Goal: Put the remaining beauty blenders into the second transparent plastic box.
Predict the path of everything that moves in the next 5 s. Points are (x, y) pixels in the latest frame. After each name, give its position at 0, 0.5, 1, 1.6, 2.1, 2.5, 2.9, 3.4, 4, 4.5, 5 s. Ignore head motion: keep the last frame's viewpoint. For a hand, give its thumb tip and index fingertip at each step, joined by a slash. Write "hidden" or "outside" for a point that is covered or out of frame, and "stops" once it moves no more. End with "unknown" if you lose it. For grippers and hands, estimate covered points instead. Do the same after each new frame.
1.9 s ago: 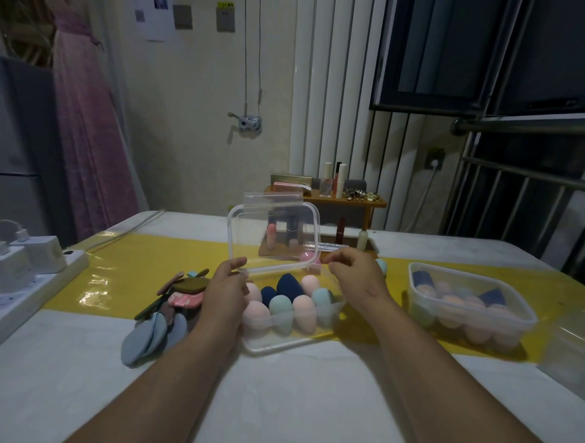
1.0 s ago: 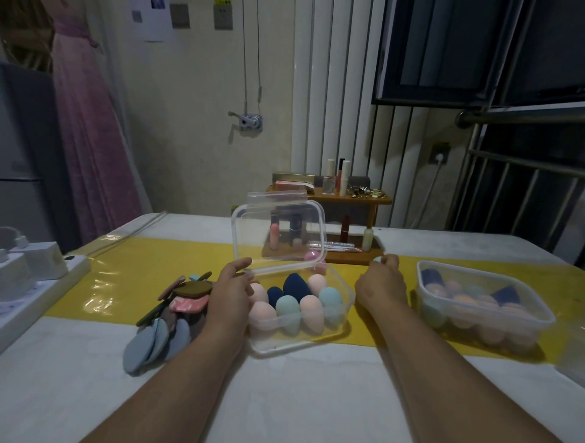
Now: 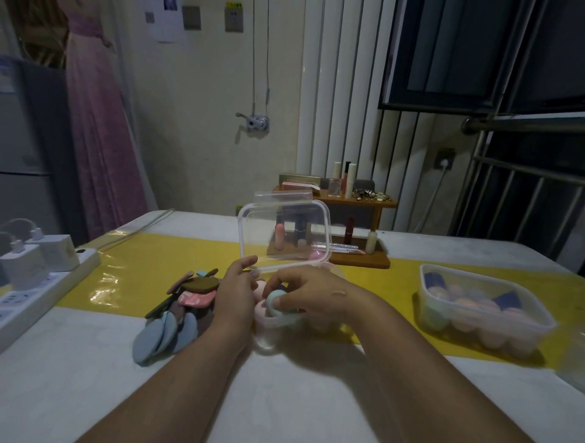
clear hinged box of beauty blenders: (294, 320) (293, 322) (294, 321) (296, 309) (295, 308) (295, 307) (298, 308) (303, 313) (297, 320) stops
mint green beauty blender: (277, 301) (273, 325) stops
hot pink beauty blender: (319, 258) (319, 258) (319, 258) (320, 258) (320, 258) (326, 255) (333, 238) (320, 258) (308, 278) (301, 298) (302, 298)
right hand: (272, 300)/(264, 295) (273, 308)/(262, 308) (270, 307)/(272, 318) (319, 248)/(314, 256) (315, 263)/(312, 255) (325, 261)/(321, 256) (323, 248)/(328, 226) (310, 261)/(314, 246) (298, 268)/(300, 274) (293, 287)/(299, 298) (293, 284)/(297, 296)

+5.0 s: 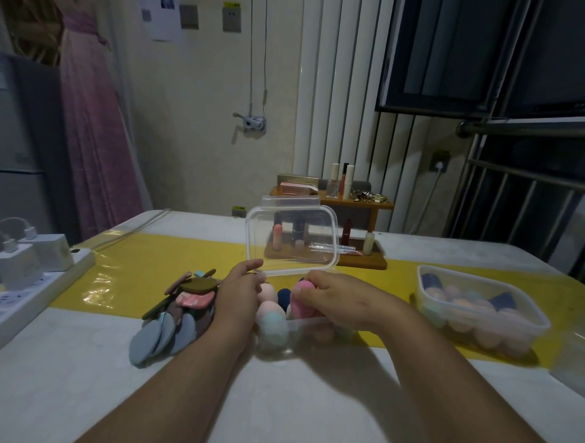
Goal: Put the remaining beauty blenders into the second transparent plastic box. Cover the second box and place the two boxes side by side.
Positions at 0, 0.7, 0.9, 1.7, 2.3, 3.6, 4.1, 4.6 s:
clear hinged box of beauty blenders: (297, 325) (297, 326) (296, 326) (298, 325) (299, 324) (318, 323) (320, 308) (321, 306)
hot pink beauty blender: (303, 299) (308, 325) (301, 321) (301, 329) (303, 328) (318, 332) stops
left hand: (256, 283)/(265, 259) (256, 284)/(266, 260) (256, 283)/(266, 261) (257, 285)/(267, 261) (265, 278)/(245, 248) (245, 241)/(277, 258) (277, 272)/(283, 266) (284, 287)/(291, 269)
right hand: (294, 285)/(298, 297) (290, 307)/(299, 325) (297, 306)/(297, 318) (305, 310)/(299, 312) (308, 297)/(296, 307) (378, 251)/(360, 256) (359, 284)/(348, 272) (348, 290)/(344, 272)

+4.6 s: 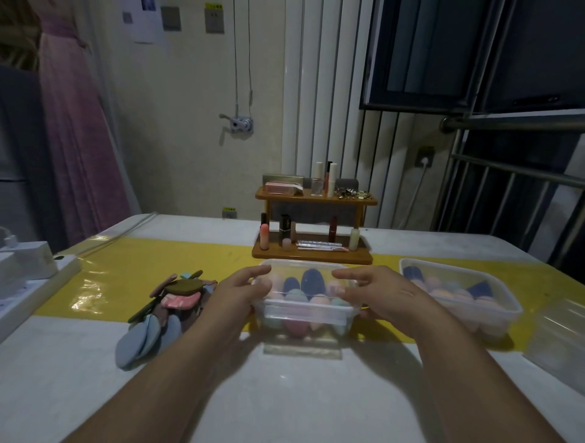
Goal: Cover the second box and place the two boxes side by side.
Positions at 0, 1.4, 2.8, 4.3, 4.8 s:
clear hinged box of beauty blenders: (305, 301) (306, 298) (275, 277) stops
clear lidded box of beauty blenders: (465, 299) (465, 299) (465, 299) (410, 285) (371, 277)
left hand: (269, 285)/(276, 267) (291, 317)/(282, 271) (237, 264)/(238, 259) (382, 292)/(383, 272) (352, 289)/(350, 264)
right hand: (331, 285)/(328, 268) (322, 325)/(319, 264) (306, 276)/(303, 261) (406, 297)/(406, 263) (371, 289)/(369, 257)

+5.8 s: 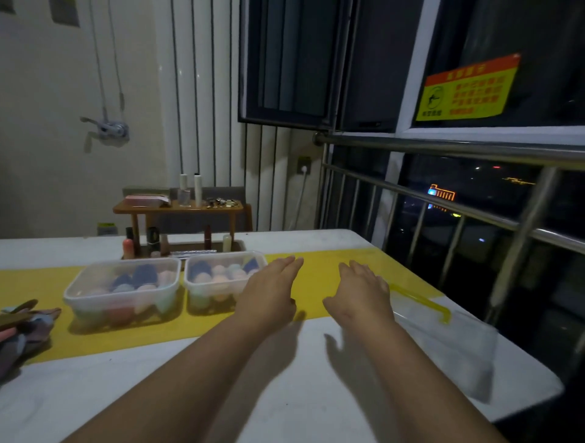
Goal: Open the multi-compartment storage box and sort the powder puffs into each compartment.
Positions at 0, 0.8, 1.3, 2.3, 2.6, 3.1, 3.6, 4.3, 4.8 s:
clear compartment box with yellow handle: (434, 336) (418, 317) (370, 319) (156, 352) (160, 349) (152, 356) (143, 365) (141, 370) (153, 358)
left hand: (289, 294)/(301, 249) (376, 310)/(384, 278) (331, 337)/(334, 303) (135, 376)/(137, 335) (132, 369)/(132, 332) (130, 351)/(125, 325) (103, 342)/(114, 312) (108, 301)/(103, 293) (83, 317)/(114, 270)
right hand: (332, 293)/(343, 258) (405, 325)/(404, 289) (371, 328)/(360, 289) (170, 352)/(166, 305) (216, 378)/(198, 325) (207, 335)/(212, 311) (203, 334)/(203, 304) (214, 272)/(222, 272) (189, 292)/(185, 268)

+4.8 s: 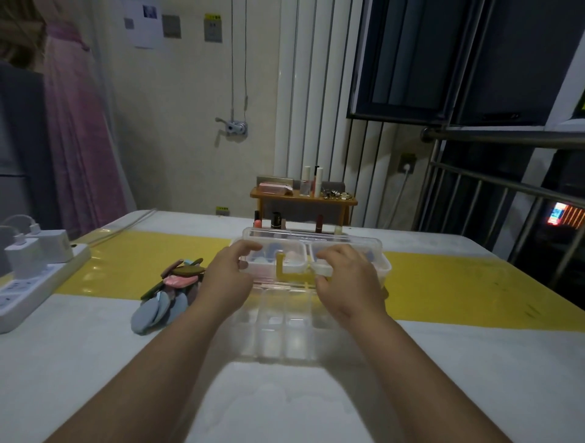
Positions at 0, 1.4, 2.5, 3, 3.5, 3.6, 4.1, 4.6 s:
clear compartment box with yellow handle: (300, 320) (312, 315) stops
pile of powder puffs: (168, 295) (168, 295) (179, 303) (187, 302) (213, 320) (212, 322) (211, 310) (205, 306)
olive brown powder puff: (188, 270) hidden hidden hidden hidden hidden (222, 270) (234, 269)
left hand: (239, 277)/(261, 243) (213, 265)/(217, 255) (230, 283)/(214, 252) (209, 271)/(201, 274) (238, 283)/(229, 275) (243, 285)/(232, 273) (239, 280)/(222, 270) (229, 249)/(232, 253)
right hand: (319, 271)/(315, 249) (269, 267)/(270, 257) (268, 278)/(257, 270) (267, 278)/(257, 273) (266, 281)/(257, 274) (266, 280)/(257, 274) (271, 279)/(259, 272) (271, 270)/(261, 260)

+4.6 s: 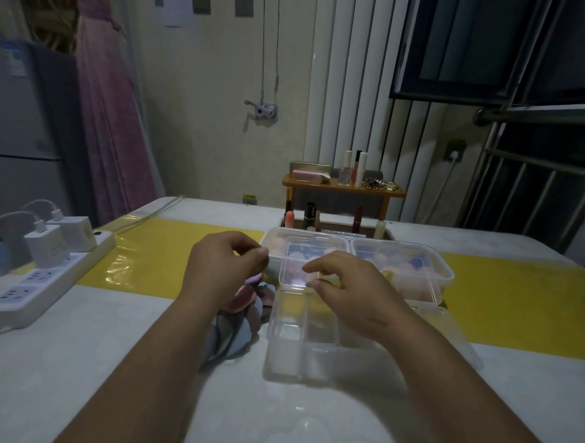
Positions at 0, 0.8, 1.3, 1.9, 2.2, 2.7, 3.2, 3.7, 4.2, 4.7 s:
olive brown powder puff: (266, 271) (291, 272) (291, 309) (286, 324) stops
pink patterned powder puff: (239, 299) (239, 299) (239, 299) (239, 299) (239, 299) (249, 293) (262, 281) (275, 269) (287, 272) (295, 302)
left hand: (261, 246)/(263, 251) (282, 257)/(288, 251) (263, 250)/(269, 252) (256, 247)/(263, 250) (253, 261)/(262, 258) (268, 295)/(238, 287) (254, 263)/(237, 267) (265, 250)/(263, 262) (277, 246)/(279, 258) (259, 237)/(262, 255)
right hand: (310, 274)/(298, 262) (305, 270)/(296, 265) (299, 291)/(291, 295) (289, 309)/(275, 307) (299, 303)/(281, 304) (306, 285)/(289, 285) (305, 283)/(289, 281) (301, 274)/(289, 270) (303, 271)/(297, 269) (302, 290)/(295, 289)

